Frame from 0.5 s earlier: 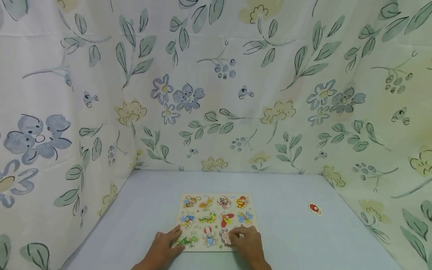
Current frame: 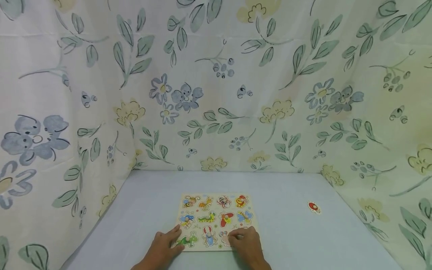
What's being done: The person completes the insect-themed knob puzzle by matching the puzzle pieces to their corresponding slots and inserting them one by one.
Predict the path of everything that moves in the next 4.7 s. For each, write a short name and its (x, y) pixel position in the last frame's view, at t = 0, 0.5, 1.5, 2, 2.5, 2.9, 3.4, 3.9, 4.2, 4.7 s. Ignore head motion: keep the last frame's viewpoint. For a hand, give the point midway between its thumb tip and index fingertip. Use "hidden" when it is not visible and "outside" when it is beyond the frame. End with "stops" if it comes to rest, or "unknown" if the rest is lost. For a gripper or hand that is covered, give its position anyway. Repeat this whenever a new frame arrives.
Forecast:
right hand: (229, 240) (229, 240) (229, 240) (229, 240) (239, 225) (273, 199) (311, 200) (317, 206) (315, 204) (312, 205)

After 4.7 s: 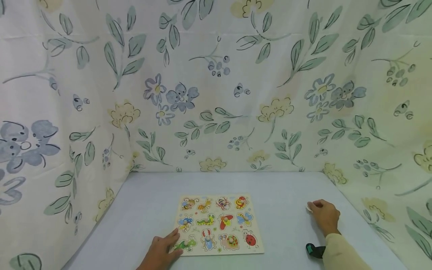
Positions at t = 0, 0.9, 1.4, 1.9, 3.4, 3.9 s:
red ladybug puzzle piece: (311, 208) (295, 205) (270, 213) (254, 229) hidden hidden
right hand: (314, 206) (286, 202) (261, 208) (245, 225) (244, 236) unknown

